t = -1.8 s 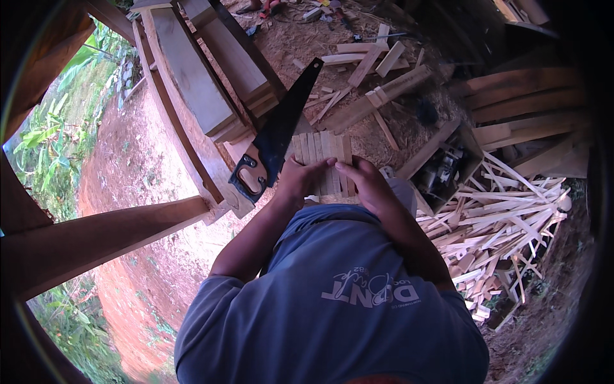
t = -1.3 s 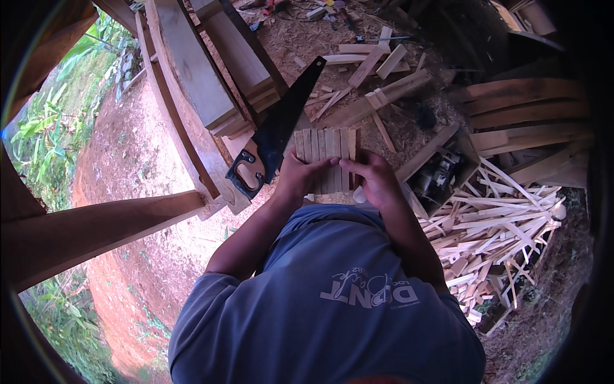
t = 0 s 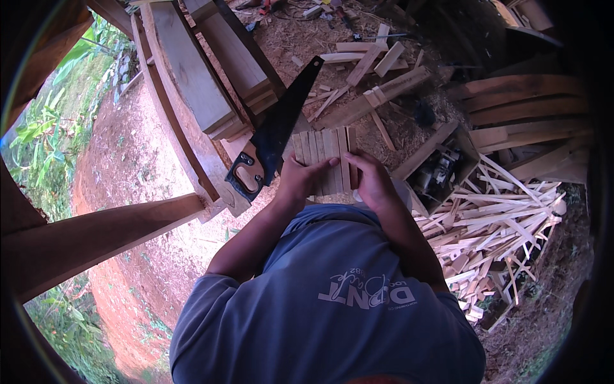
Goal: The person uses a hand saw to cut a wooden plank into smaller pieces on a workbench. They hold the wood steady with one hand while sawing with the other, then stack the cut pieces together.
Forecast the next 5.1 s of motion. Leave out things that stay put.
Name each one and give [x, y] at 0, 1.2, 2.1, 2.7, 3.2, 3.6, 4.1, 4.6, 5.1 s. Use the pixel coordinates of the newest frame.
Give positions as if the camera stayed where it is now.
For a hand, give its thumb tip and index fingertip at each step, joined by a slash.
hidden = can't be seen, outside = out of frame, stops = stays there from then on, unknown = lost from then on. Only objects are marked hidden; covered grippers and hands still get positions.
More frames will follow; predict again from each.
stack of short cut wooden pieces: [324, 159] [330, 161] [330, 155] [324, 157] [321, 161] [313, 164] [300, 166] [240, 201] [189, 188]
left hand: [335, 160]/[324, 149] [340, 161]/[327, 145] [340, 156]/[327, 144] [335, 159]/[323, 145] [331, 160]/[320, 148] [321, 155]/[311, 146] [306, 155]/[293, 154] [272, 180]/[279, 174] [214, 161]/[197, 167]
right hand: [349, 151]/[337, 146] [352, 154]/[341, 148] [353, 149]/[341, 145] [346, 152]/[336, 147] [343, 156]/[334, 153] [339, 153]/[333, 148] [322, 152]/[330, 149] [276, 194]/[280, 177] [262, 204]/[260, 167]

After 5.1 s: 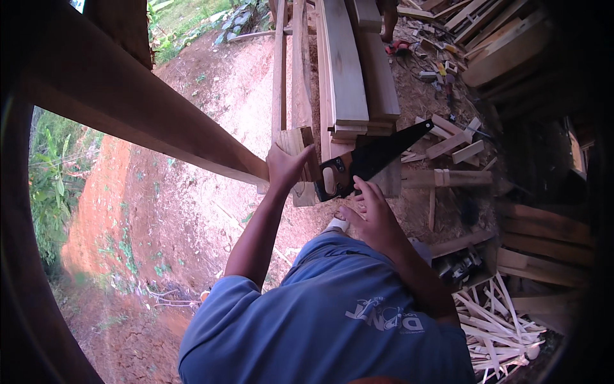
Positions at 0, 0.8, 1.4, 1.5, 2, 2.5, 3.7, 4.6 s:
stack of short cut wooden pieces: [297, 156] [316, 130] [321, 132] [321, 132] [353, 157] stops
left hand: [313, 149]/[289, 143] [305, 154]/[308, 118] [306, 153]/[314, 116] [304, 153]/[312, 115] [299, 155]/[300, 121] [306, 28]/[288, 14] [361, 226]/[347, 215] [360, 238]/[346, 233]
right hand: [344, 209]/[357, 178] [431, 267]/[437, 262] [402, 313]/[403, 309] [396, 312]/[398, 309] [393, 295]/[399, 289] [372, 296]/[372, 293] [366, 319]/[351, 309] [374, 331]/[366, 318]

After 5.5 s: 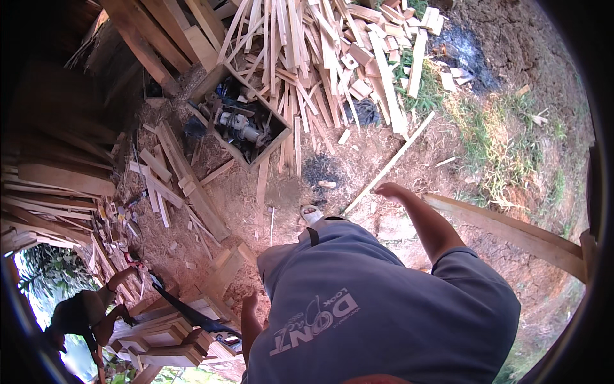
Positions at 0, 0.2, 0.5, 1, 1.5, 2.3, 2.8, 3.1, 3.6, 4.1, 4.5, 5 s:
long thin wooden strip: [390, 163] [390, 163] [390, 163] [390, 163] [390, 163] [390, 163] [390, 163] [395, 159] [431, 142] [433, 88] [400, 52] [361, 56]
left hand: [258, 290]/[260, 300] [259, 269]/[262, 276] [251, 255]/[253, 259] [247, 267]/[248, 275] [241, 247]/[242, 253] [236, 205]/[224, 224] [288, 245]/[242, 242] [283, 239]/[241, 229] [278, 232]/[245, 223] [389, 165]/[378, 142] [398, 113]/[390, 113] [377, 100]/[366, 104]
right hand: [371, 192]/[374, 192] [388, 216]/[393, 220] [384, 233]/[387, 237] [376, 228]/[377, 232] [376, 230]/[377, 236] [383, 214]/[386, 224] [384, 193]/[384, 187] [386, 166]/[390, 172] [418, 154]/[421, 159] [410, 61]/[413, 69] [398, 54]/[401, 45] [415, 236]/[429, 229]

